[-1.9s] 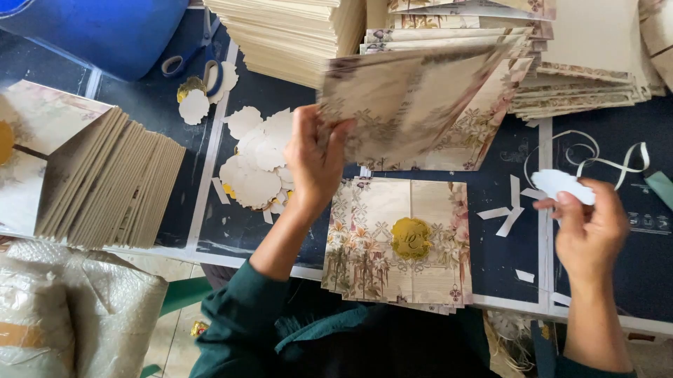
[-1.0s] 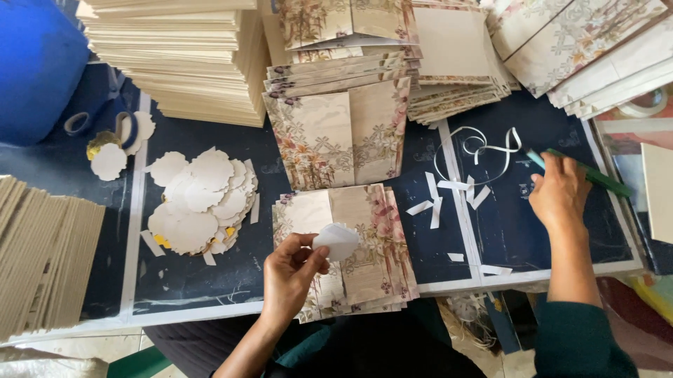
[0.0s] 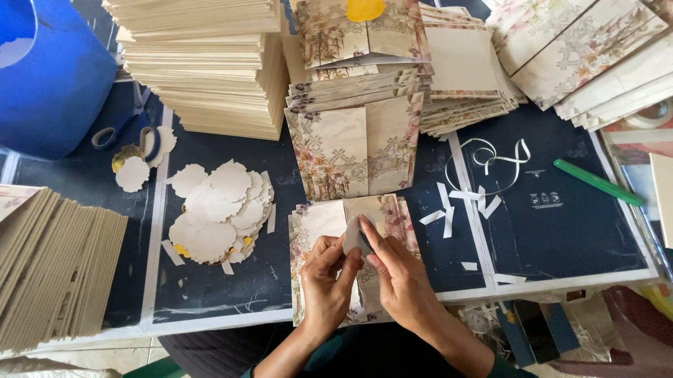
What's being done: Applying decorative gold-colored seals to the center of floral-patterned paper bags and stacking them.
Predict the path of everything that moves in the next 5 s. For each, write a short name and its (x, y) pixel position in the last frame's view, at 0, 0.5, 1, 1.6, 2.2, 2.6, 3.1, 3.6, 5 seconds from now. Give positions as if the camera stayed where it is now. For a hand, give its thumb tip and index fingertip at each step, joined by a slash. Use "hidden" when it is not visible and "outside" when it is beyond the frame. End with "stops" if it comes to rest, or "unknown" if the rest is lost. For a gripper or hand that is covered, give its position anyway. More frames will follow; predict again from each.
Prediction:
mint green utility knife: (364, 242) (460, 198) (401, 262) (403, 245) (396, 245) (380, 237) (368, 239) (429, 155) (420, 255)
floral paper bag: (355, 149) (355, 149) (355, 149) (355, 149) (355, 149) (355, 149) (355, 149) (370, 149) (356, 258)
gold seal with white back: (354, 237) (364, 243) (373, 241) (370, 242) (373, 239) (351, 249) (349, 253) (349, 257) hidden
gold seal with white back: (133, 174) (133, 174) (133, 174) (133, 174) (133, 174) (133, 174) (133, 174) (133, 174) (173, 189)
left hand: (358, 252)/(359, 236) (360, 259)/(364, 248) (366, 255)/(356, 224) (340, 245)/(324, 221) (326, 239)/(315, 222) (338, 255)/(334, 265) (340, 265)/(332, 273) (255, 224)/(243, 222) (168, 195)/(165, 199)
right hand: (371, 256)/(363, 220) (458, 209)/(455, 198) (373, 273)/(394, 242) (379, 241)/(378, 234) (384, 239)/(385, 227) (369, 249)/(373, 234) (366, 252)/(367, 237) (392, 160)/(440, 145) (402, 261)/(418, 229)

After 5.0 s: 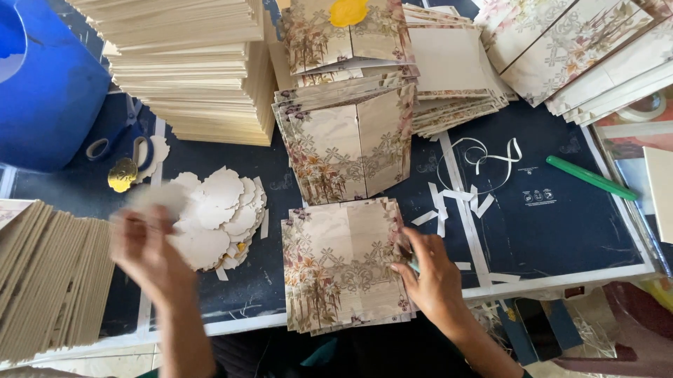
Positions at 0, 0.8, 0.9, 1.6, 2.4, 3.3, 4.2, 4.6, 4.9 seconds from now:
mint green utility knife: (408, 258) (406, 263) (423, 247) (443, 246) hidden (457, 229) (459, 232) (459, 233) (451, 250)
gold seal with white back: (158, 202) (359, 243) (317, 221) (107, 173) stops
gold seal with white back: hidden hidden hidden hidden (211, 196) (350, 256) (344, 256) (340, 254) (332, 254)
left hand: (154, 207)/(152, 211) (349, 258)/(361, 246) (302, 236)/(310, 248) (241, 199)/(216, 193) (211, 212)/(206, 205) (344, 270)/(333, 288) (341, 271)/(336, 285) (337, 271)/(335, 285) (325, 275)/(337, 284)
right hand: (393, 263)/(408, 231) (381, 268)/(383, 251) (396, 249)/(396, 237) (418, 246)/(421, 231) (603, 178)/(598, 167) (448, 231)/(463, 210) (451, 233)/(467, 212) (446, 235)/(466, 213) (444, 248)/(448, 218)

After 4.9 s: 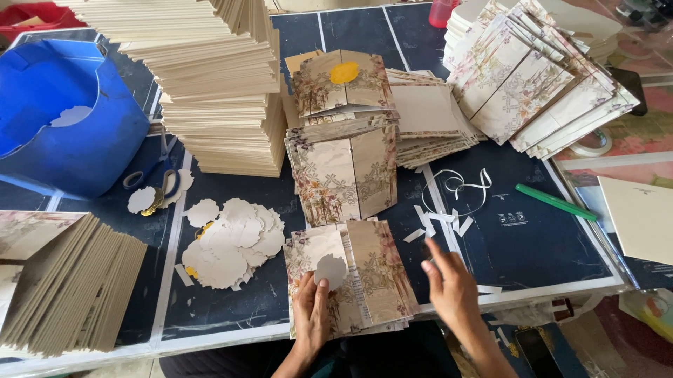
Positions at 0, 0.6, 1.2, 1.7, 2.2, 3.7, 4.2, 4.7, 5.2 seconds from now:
mint green utility knife: (434, 265) (364, 288) (471, 229) (358, 296) (386, 253) hidden (422, 280) (416, 259) (349, 266)
floral paper bag: (345, 176) (345, 176) (345, 176) (345, 176) (345, 176) hidden (359, 284) (347, 279) (347, 279)
gold seal with white back: (330, 272) (351, 278) (349, 267) (355, 264) (368, 272) (355, 277) hidden hidden hidden
gold seal with white back: hidden hidden hidden hidden hidden hidden hidden (236, 220) (333, 270)
left hand: (323, 279)/(333, 291) (350, 291)/(366, 288) (330, 283)/(349, 279) (343, 277)/(355, 277) (338, 264)/(337, 271) (198, 214)/(191, 201) (260, 238)/(233, 222) (246, 230)/(232, 206) (343, 275)/(337, 275)
right hand: (428, 263)/(430, 237) (365, 295)/(356, 261) (467, 232)/(478, 213) (350, 274)/(351, 266) (370, 262)/(363, 249) unknown

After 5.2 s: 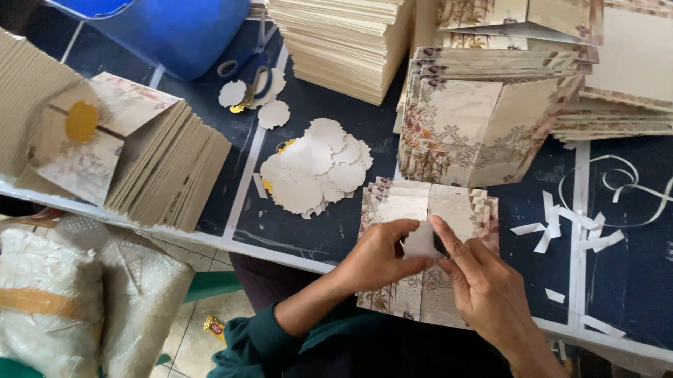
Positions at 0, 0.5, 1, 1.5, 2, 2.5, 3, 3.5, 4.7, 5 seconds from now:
mint green utility knife: (441, 245) (433, 268) (438, 262) (502, 269) (469, 257) (458, 245) (534, 181) (611, 166) (541, 245) (530, 282)
floral paper bag: (484, 131) (484, 131) (484, 131) (484, 131) (484, 131) (484, 131) (484, 131) (541, 112) (422, 249) (422, 249)
gold seal with white back: (421, 243) (417, 254) (425, 258) (433, 245) (429, 254) (425, 252) (425, 250) (425, 250) hidden hidden
left hand: (432, 255)/(423, 251) (420, 267)/(411, 265) (425, 265)/(413, 269) (433, 262)/(443, 219) (416, 249)/(409, 251) (415, 247)/(401, 255) (395, 218)/(378, 217) (324, 161)/(301, 149) (441, 268)/(442, 261) (438, 262)/(438, 261)
right hand: (442, 261)/(438, 221) (451, 287)/(429, 242) (445, 278)/(435, 238) (461, 269)/(503, 233) (445, 253)/(445, 251) (436, 251)/(447, 241) (483, 180)/(525, 173) (566, 152)/(587, 171) (536, 257)/(547, 220) (484, 278)/(541, 231)

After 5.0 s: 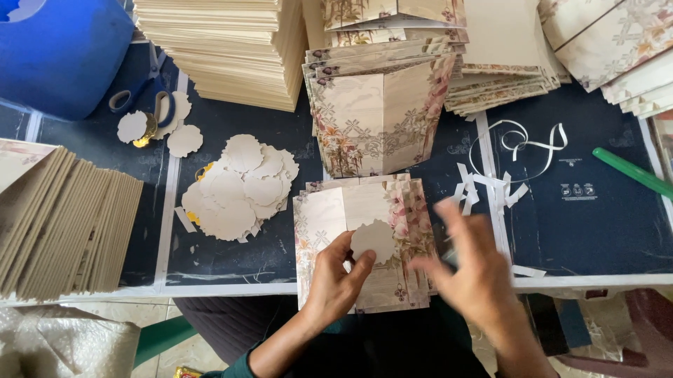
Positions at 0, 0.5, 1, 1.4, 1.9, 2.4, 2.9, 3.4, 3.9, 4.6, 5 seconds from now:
mint green utility knife: (452, 252) (424, 240) (391, 230) (401, 242) (398, 222) (387, 228) (446, 126) (486, 125) (457, 244) (377, 233) (375, 237)
floral paper bag: (379, 121) (379, 121) (379, 121) (379, 121) (379, 121) (379, 121) (397, 114) (419, 107) (387, 236) (365, 243) (365, 243)
gold seal with white back: (372, 243) (342, 214) (359, 216) (366, 249) (368, 237) (361, 242) (359, 242) (359, 242) hidden hidden hidden
gold seal with white back: hidden hidden hidden hidden hidden hidden hidden hidden (244, 185) (355, 226) (368, 228)
left hand: (371, 254)/(372, 253) (344, 245)/(345, 233) (334, 243)/(339, 231) (345, 247)/(341, 248) (343, 236)/(340, 245) (347, 242)/(335, 254) (271, 170)/(250, 162) (235, 145)/(221, 145) (252, 192)/(253, 180) (343, 231)/(354, 254) (363, 238)/(378, 230)
right hand: (415, 258)/(451, 204) (400, 234)/(402, 230) (374, 228)/(368, 220) (375, 248)/(383, 239) (378, 235)/(383, 227) (364, 238)/(374, 228) (403, 129)/(451, 107) (459, 111)/(483, 120) (431, 240)/(441, 231) (378, 251)/(375, 210) (381, 248)/(375, 214)

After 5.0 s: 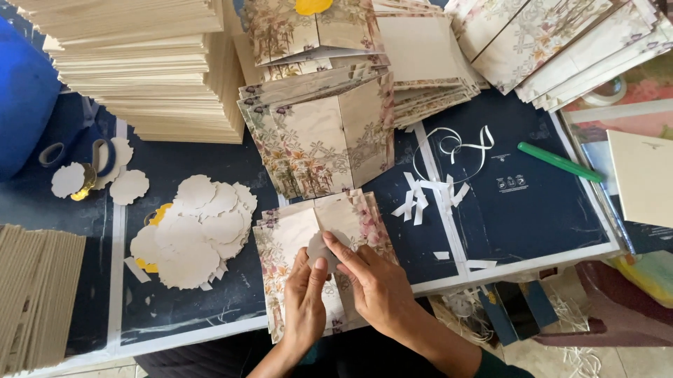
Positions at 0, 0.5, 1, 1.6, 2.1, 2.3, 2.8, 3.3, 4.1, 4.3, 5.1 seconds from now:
mint green utility knife: (334, 257) (412, 214) (478, 220) (371, 293) (361, 293) (387, 240) (371, 243) (360, 237) (428, 140) (449, 214) (330, 253)
floral paper bag: (331, 139) (331, 139) (331, 139) (331, 139) (331, 139) (331, 139) (331, 139) (331, 139) (362, 124) (362, 144) (315, 272)
gold seal with white back: (326, 250) (333, 262) (319, 256) (331, 264) (331, 261) (343, 251) (337, 255) (340, 258) (343, 255) (343, 255) hidden
gold seal with white back: hidden hidden hidden hidden hidden hidden hidden hidden hidden (201, 266) (311, 251)
left hand: (321, 260)/(336, 249) (324, 264)/(335, 282) (312, 265)/(326, 256) (322, 274)/(337, 263) (330, 284)/(337, 268) (301, 269)/(306, 250) (302, 260)/(308, 268) (324, 264)/(315, 271) (210, 260)/(177, 260) (198, 261)/(177, 270) (316, 265)/(324, 263)
right hand: (343, 266)/(330, 236) (410, 220)/(410, 194) (454, 207)/(526, 175) (341, 283)/(335, 273) (346, 270)/(348, 265) (355, 251)/(356, 236) (342, 253)/(345, 238) (345, 252)/(348, 240) (399, 138)/(406, 137) (428, 187)/(440, 200) (339, 269)/(322, 232)

